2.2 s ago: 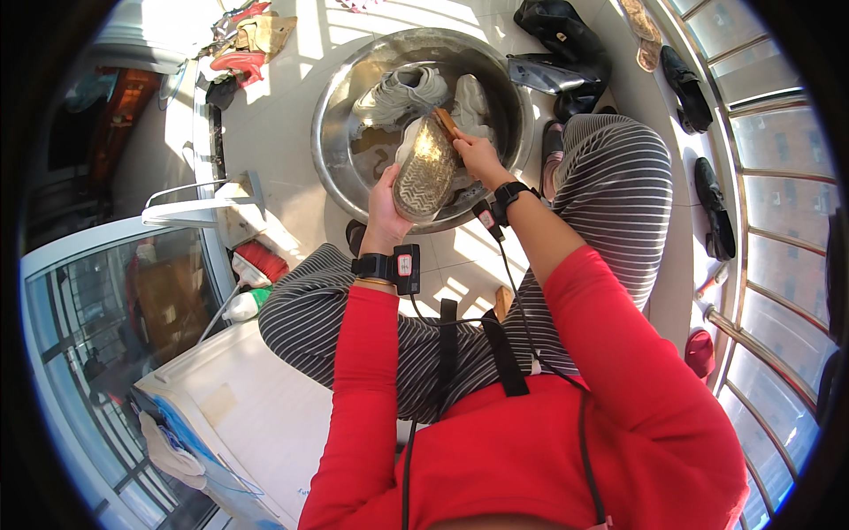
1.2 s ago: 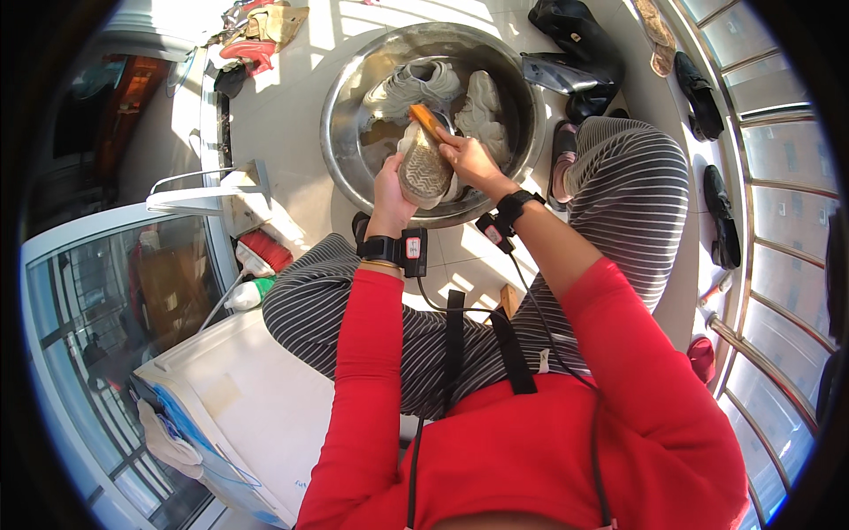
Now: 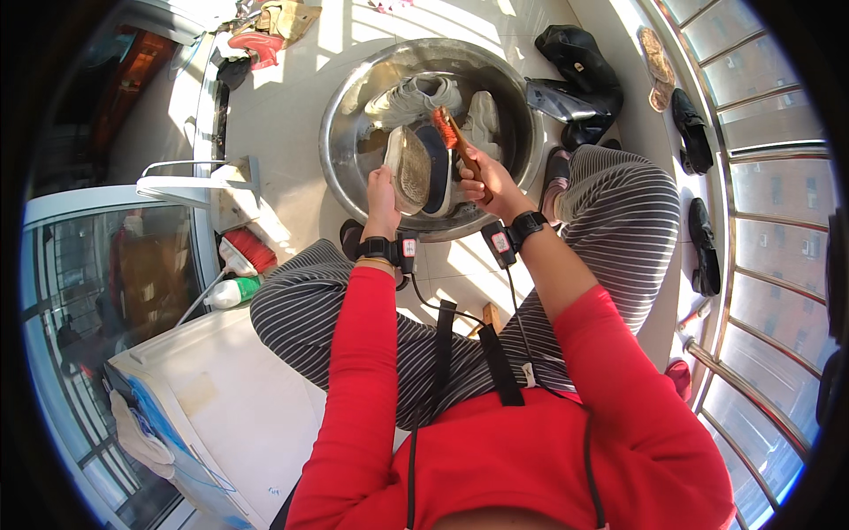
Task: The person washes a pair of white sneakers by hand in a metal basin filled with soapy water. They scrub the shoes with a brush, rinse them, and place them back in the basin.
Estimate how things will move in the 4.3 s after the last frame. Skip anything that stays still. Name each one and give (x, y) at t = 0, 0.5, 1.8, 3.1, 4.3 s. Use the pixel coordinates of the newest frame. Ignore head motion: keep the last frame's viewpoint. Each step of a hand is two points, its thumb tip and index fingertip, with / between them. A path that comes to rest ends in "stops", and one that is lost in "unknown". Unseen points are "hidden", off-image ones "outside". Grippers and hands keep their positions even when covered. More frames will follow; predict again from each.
navy slip-on shoe with pale sole: (409, 170) (403, 180) (376, 192) (376, 192) (381, 163)
left hand: (384, 166)/(392, 167) (405, 167)/(397, 172) (415, 126)/(409, 122) (207, 217)/(208, 218) (400, 178)/(393, 184)
right hand: (467, 153)/(455, 143) (461, 159)/(455, 147) (459, 148)/(445, 148) (478, 146)/(476, 159) (479, 152)/(472, 144)

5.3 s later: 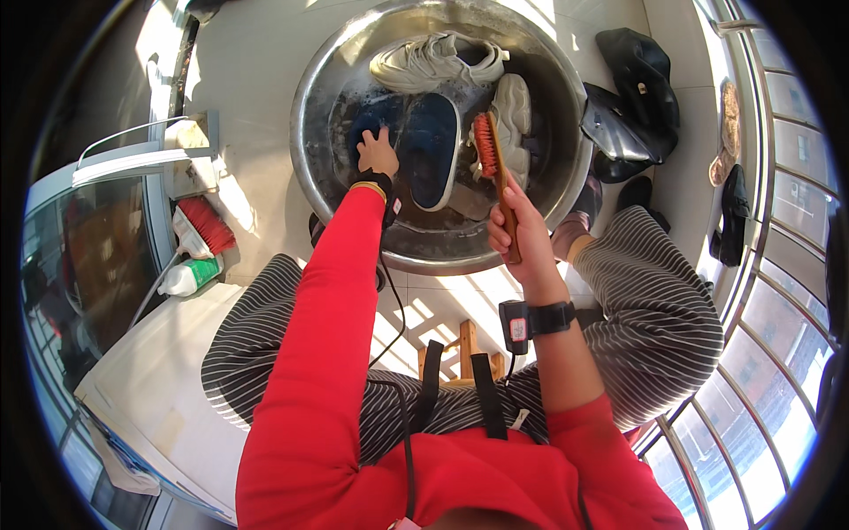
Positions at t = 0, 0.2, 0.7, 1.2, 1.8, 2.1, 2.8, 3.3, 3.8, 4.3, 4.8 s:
wooden scrub brush with orange bristles: (495, 175) (493, 174) (500, 171) (403, 199) (427, 191) (474, 155) (432, 187) (439, 181) (448, 171) (422, 191) (409, 201)
navy slip-on shoe with pale sole: (375, 136) (378, 134) (367, 133) (436, 236) (493, 352) (528, 379) (490, 374) (488, 369) (504, 370) (462, 325) (473, 321)
left hand: (397, 162)/(386, 129) (389, 175)/(381, 136) (374, 171)/(347, 129) (366, 187)/(379, 165) (391, 227)/(388, 179) (407, 251)/(410, 194) (391, 229)/(389, 176) (379, 227)/(373, 172) (374, 223)/(380, 177) (365, 197)/(365, 164) (363, 180)/(375, 168)
right hand: (507, 193)/(498, 171) (508, 190)/(499, 169) (515, 193)/(505, 166) (429, 227)/(424, 198) (443, 228)/(438, 199) (473, 191)/(474, 164) (446, 224)/(444, 192) (449, 221)/(447, 189) (455, 210)/(458, 179) (431, 242)/(429, 206) (427, 250)/(422, 214)

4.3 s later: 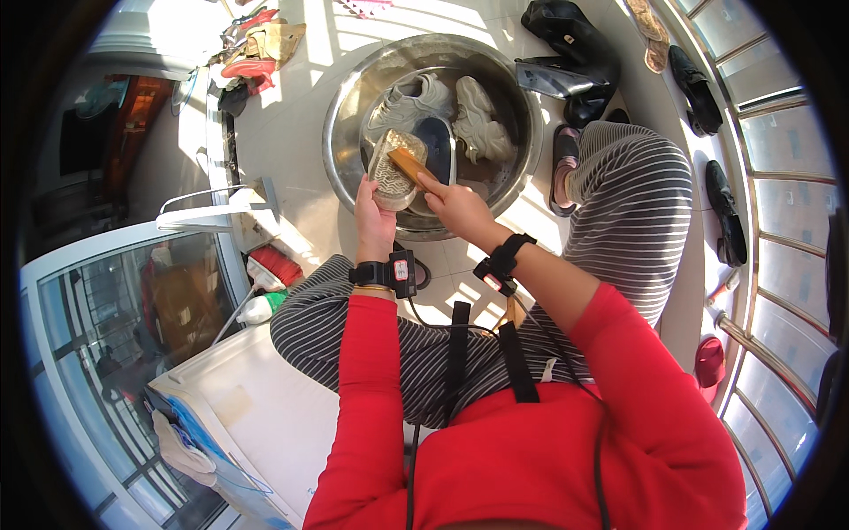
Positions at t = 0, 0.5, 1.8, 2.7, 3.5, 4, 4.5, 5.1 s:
wooden scrub brush with orange bristles: (410, 166) (402, 173) (444, 142) (432, 154) (436, 156) (395, 180) (413, 169) (418, 187)
navy slip-on shoe with pale sole: (394, 171) (409, 170) (371, 176) (387, 162) (384, 150) (397, 169) (422, 185) (419, 192)
left hand: (376, 183)/(375, 167) (373, 174)/(382, 169) (393, 190)/(377, 177) (421, 197)/(401, 191) (393, 173)/(380, 171) (367, 171)/(384, 169) (393, 170)/(413, 169) (386, 166)/(407, 160)
right hand: (429, 199)/(421, 177) (425, 204)/(415, 181) (462, 165)/(459, 147) (450, 178)/(447, 160) (450, 177)/(448, 160) (420, 208)/(410, 186) (438, 206)/(422, 182) (440, 211)/(423, 189)

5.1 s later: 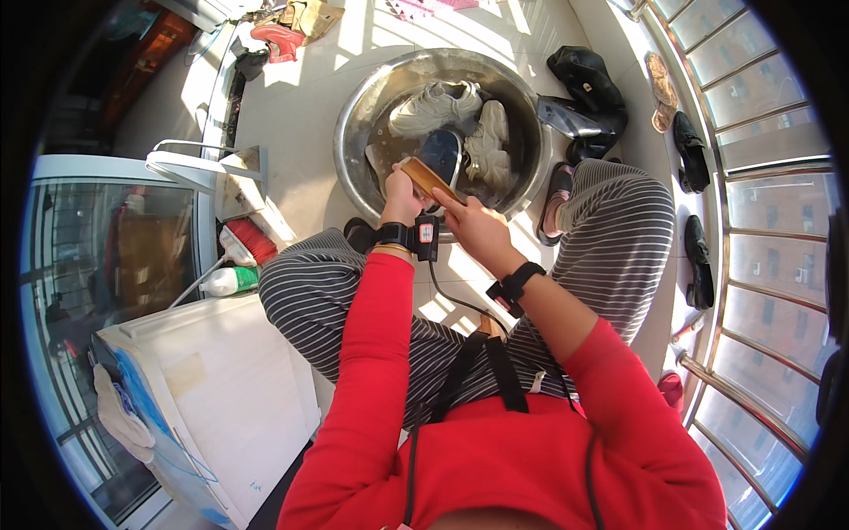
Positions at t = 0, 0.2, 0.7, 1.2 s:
wooden scrub brush with orange bristles: (431, 184) (434, 148) (429, 147) (416, 152)
navy slip-on shoe with pale sole: (422, 193) (437, 172) (429, 174) (425, 176)
left hand: (397, 161)/(417, 160) (417, 161)/(433, 163) (410, 159)/(430, 158) (398, 157)/(421, 152)
right hand: (447, 212)/(436, 188) (445, 179)/(437, 160) (446, 181)/(437, 158) (433, 186)/(422, 160)

